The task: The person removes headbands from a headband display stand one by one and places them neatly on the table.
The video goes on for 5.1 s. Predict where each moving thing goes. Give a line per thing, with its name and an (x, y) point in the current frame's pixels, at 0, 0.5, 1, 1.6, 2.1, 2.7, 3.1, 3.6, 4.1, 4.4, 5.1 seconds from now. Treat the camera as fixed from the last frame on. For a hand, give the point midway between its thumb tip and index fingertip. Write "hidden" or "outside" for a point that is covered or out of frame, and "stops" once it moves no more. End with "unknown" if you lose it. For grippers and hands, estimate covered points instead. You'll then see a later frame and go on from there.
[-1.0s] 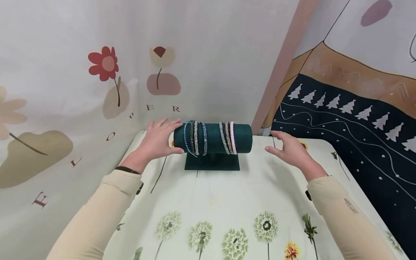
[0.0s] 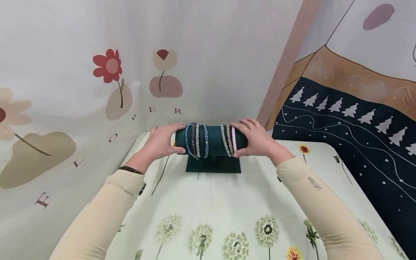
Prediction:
pink headband: (234, 139) (241, 139) (240, 139) (243, 139) (237, 139) (249, 138) (252, 138) (261, 142) (297, 149) (303, 148) (275, 158)
right hand: (228, 139) (233, 138) (232, 140) (233, 139) (230, 140) (238, 138) (241, 138) (254, 143) (295, 143) (300, 141) (267, 159)

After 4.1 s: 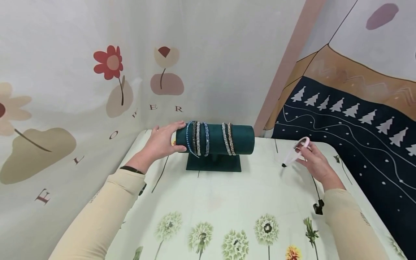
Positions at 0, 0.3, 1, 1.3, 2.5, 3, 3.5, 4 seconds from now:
pink headband: (297, 149) (303, 148) (276, 157) (265, 161) (251, 163) (250, 164) (251, 163) (257, 165)
right hand: (296, 142) (301, 141) (267, 158) (256, 160) (242, 163) (242, 163) (244, 162) (258, 150)

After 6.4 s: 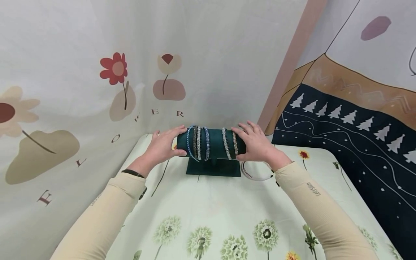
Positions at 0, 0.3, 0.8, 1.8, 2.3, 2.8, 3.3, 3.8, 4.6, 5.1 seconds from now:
gold rhinestone headband: (235, 144) (241, 143) (245, 142) (256, 142) (265, 145) (278, 147) (284, 162) (282, 170) stops
right hand: (229, 143) (235, 142) (237, 139) (247, 140) (265, 136) (278, 136) (276, 162) (279, 171) (277, 169) (281, 170)

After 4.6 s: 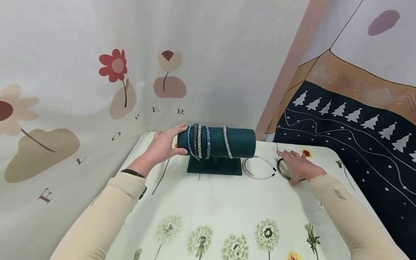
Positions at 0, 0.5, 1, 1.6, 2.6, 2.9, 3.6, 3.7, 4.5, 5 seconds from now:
silver rhinestone headband: (226, 142) (226, 142) (226, 142) (226, 142) (226, 142) (226, 142) (226, 142) (226, 142) (230, 140) (240, 139)
right hand: (279, 168) (283, 169) (283, 169) (282, 170) (282, 170) (282, 153) (230, 138) (223, 141) (221, 142) (230, 140)

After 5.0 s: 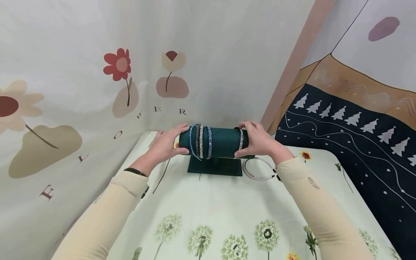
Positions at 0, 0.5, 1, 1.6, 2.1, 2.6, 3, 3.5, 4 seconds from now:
silver rhinestone headband: (241, 139) (254, 139) (249, 142) (250, 143) (263, 146) (303, 146) (322, 153) (324, 173) (317, 172)
right hand: (232, 141) (245, 139) (241, 140) (242, 142) (256, 142) (302, 142) (321, 150) (322, 169) (313, 169)

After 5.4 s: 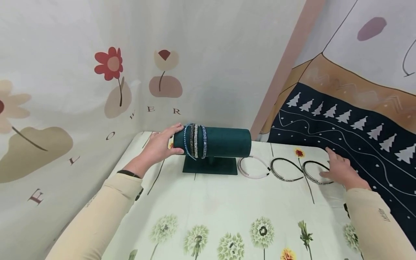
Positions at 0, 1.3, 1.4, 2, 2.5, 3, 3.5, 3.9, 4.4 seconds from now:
blue rhinestone headband: (205, 142) (205, 142) (205, 142) (204, 142) (212, 141) (214, 141) (214, 140) (221, 140) (223, 140)
right hand: (321, 160) (236, 132) (224, 136) (196, 139) (203, 138) (206, 135) (203, 136) (209, 137) (211, 137)

